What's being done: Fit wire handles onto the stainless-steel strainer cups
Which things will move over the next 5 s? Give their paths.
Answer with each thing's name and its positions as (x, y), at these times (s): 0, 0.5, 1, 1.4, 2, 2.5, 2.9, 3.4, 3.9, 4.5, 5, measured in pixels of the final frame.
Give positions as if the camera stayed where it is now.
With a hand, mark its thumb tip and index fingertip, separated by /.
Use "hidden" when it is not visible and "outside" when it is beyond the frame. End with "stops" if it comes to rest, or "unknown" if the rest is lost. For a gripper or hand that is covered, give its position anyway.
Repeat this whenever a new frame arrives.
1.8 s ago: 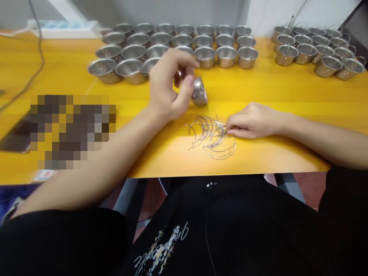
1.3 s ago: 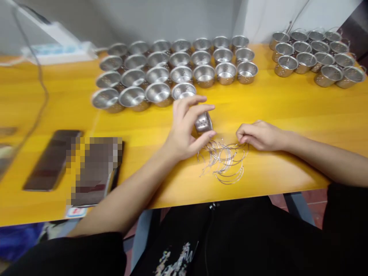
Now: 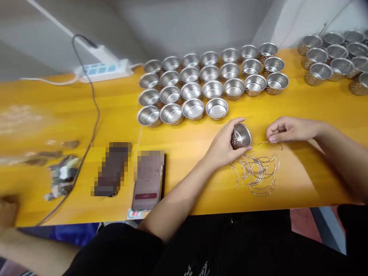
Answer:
perforated stainless-steel strainer cup: (241, 136) (237, 134) (238, 132) (238, 132) (237, 129) (238, 130) (238, 131) (242, 131) (248, 128) (249, 130) (245, 127)
curved wire handle: (270, 143) (272, 151) (267, 150) (269, 143) (267, 140) (269, 140) (269, 141) (272, 132) (275, 113) (276, 108) (272, 116)
left hand: (253, 151)/(244, 121) (250, 148)/(241, 115) (251, 150)/(242, 115) (252, 150)/(242, 116) (247, 147)/(242, 115) (250, 144)/(240, 117) (252, 147)/(242, 117) (249, 146)/(245, 115) (255, 142)/(250, 116) (257, 144)/(247, 106) (256, 141)/(250, 112)
right hand: (267, 147)/(277, 146) (270, 158)/(278, 151) (262, 156)/(270, 150) (265, 145)/(271, 144) (263, 142)/(268, 141) (262, 141)/(269, 134) (266, 143)/(271, 142) (267, 131)/(271, 132) (268, 102)/(274, 108) (269, 105)/(276, 108) (272, 116)/(271, 116)

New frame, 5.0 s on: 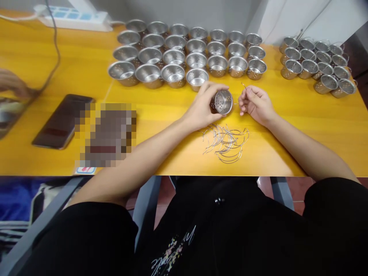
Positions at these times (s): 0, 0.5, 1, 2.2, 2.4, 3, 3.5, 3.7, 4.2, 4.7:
perforated stainless-steel strainer cup: (222, 103) (224, 106) (225, 106) (227, 109) (228, 109) (228, 110) (227, 110) (226, 108) stops
curved wire handle: (245, 91) (239, 99) (239, 99) (236, 105) (236, 105) (237, 103) (237, 104) (238, 103) (241, 99) (241, 99)
left hand: (230, 118)/(228, 89) (233, 120)/(231, 94) (230, 120)/(232, 92) (226, 122)/(237, 97) (228, 124)/(236, 98) (232, 125)/(236, 99) (234, 126)/(236, 98) (233, 125)/(234, 96) (231, 123)/(231, 90) (231, 123)/(233, 92)
right hand: (243, 86)/(246, 95) (237, 97)/(239, 108) (239, 98)/(240, 110) (229, 104)/(241, 118) (229, 102)/(243, 118) (229, 101)/(245, 115) (230, 99)/(244, 114) (236, 96)/(243, 112) (240, 92)/(240, 102) (242, 97)/(239, 101)

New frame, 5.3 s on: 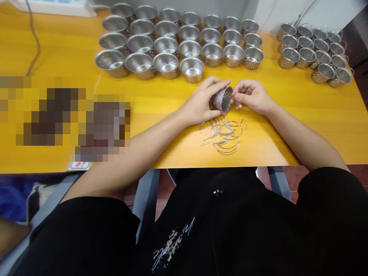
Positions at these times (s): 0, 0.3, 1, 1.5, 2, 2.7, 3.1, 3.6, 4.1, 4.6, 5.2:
curved wire handle: (234, 90) (232, 94) (230, 96) (228, 98) (229, 97) (230, 96) (232, 96) (230, 98) (230, 96) (232, 92) (236, 86)
left hand: (228, 119)/(231, 84) (230, 119)/(230, 85) (230, 116)/(230, 83) (230, 118)/(231, 85) (228, 118)/(232, 88) (229, 119)/(233, 88) (229, 118)/(235, 89) (226, 118)/(233, 92) (228, 115)/(229, 82) (226, 112)/(225, 81) (225, 113)/(228, 82)
right hand: (234, 99)/(234, 95) (231, 104)/(235, 96) (225, 99)/(224, 98) (223, 104)/(225, 106) (225, 100)/(225, 105) (227, 94)/(229, 101) (227, 93)/(232, 102) (228, 99)/(232, 105) (227, 97)/(229, 100) (227, 98)/(227, 97) (230, 87)/(234, 91)

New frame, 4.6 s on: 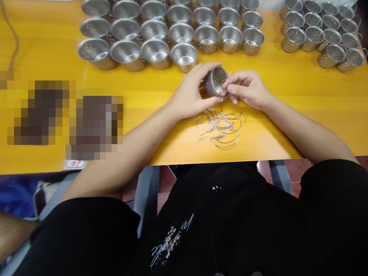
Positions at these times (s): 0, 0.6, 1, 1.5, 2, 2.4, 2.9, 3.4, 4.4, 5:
perforated stainless-steel strainer cup: (216, 83) (216, 84) (216, 83) (213, 80) (214, 82) (216, 86) (216, 84) (219, 91) (221, 95) (221, 96)
curved wire handle: (229, 81) (233, 75) (232, 74) (231, 71) (228, 78) (225, 81) (229, 80) (228, 85) (229, 92) (229, 93)
left hand: (223, 104)/(221, 69) (223, 105)/(225, 70) (223, 104)/(222, 68) (223, 101)/(220, 62) (221, 102)/(219, 65) (224, 106)/(226, 73) (223, 104)/(222, 71) (226, 109)/(227, 77) (223, 110)/(231, 80) (224, 111)/(231, 85)
right hand: (224, 88)/(225, 88) (227, 75)/(232, 80) (227, 77)/(231, 80) (224, 73)/(231, 79) (220, 81)/(228, 82) (218, 82)/(224, 87) (215, 72)/(230, 93) (222, 82)/(238, 101) (219, 95)/(241, 102) (218, 94)/(242, 102)

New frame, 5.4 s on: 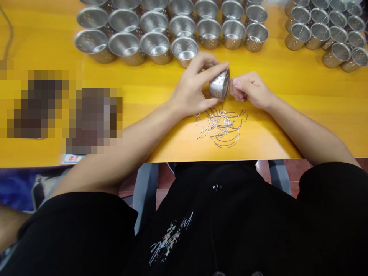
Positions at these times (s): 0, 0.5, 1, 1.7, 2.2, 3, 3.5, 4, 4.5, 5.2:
perforated stainless-steel strainer cup: (219, 84) (217, 78) (214, 75) (215, 78) (217, 80) (214, 80) (215, 80) (216, 82) stops
curved wire handle: (232, 81) (240, 67) (241, 70) (239, 68) (237, 70) (243, 63) (247, 62) (234, 79) (228, 84) (227, 85)
left hand: (224, 101)/(228, 71) (222, 101)/(223, 61) (220, 96)/(220, 56) (224, 104)/(218, 65) (225, 103)/(221, 67) (222, 102)/(217, 57) (224, 101)/(219, 63) (226, 103)/(224, 65) (226, 105)/(225, 67) (227, 105)/(227, 69)
right hand: (228, 77)/(242, 98) (236, 65)/(236, 81) (237, 64)/(236, 83) (235, 66)/(237, 79) (235, 69)/(235, 81) (243, 58)/(242, 70) (242, 57)/(244, 57) (231, 77)/(238, 75) (221, 87)/(230, 84) (220, 87)/(228, 86)

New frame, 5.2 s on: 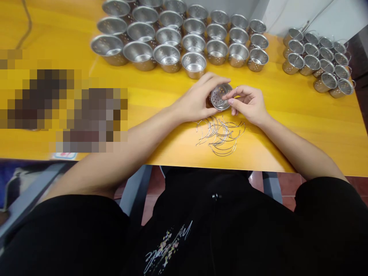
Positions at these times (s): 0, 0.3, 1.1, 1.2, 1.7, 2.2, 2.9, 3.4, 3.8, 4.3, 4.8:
right hand: (223, 100)/(229, 99) (223, 103)/(227, 100) (224, 102)/(224, 100) (224, 102)/(224, 101) (229, 96)/(225, 96) stops

